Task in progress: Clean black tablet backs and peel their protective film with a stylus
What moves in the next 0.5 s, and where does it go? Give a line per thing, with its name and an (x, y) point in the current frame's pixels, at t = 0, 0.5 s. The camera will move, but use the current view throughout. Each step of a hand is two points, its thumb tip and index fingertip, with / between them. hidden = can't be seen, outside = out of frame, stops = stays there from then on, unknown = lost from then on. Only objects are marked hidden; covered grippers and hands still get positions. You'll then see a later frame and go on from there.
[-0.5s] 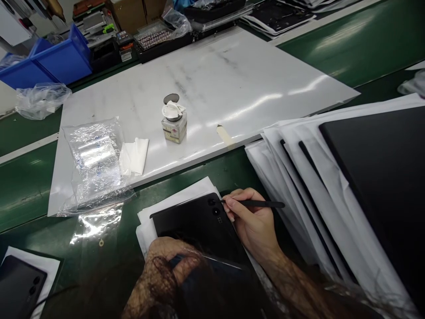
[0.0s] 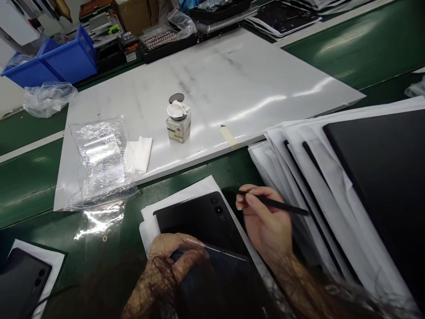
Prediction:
black stylus-like tool: (274, 203) (236, 258)
clear protective film sheet: (214, 266) (197, 271)
right hand: (244, 195)/(252, 198) (215, 255)/(208, 237)

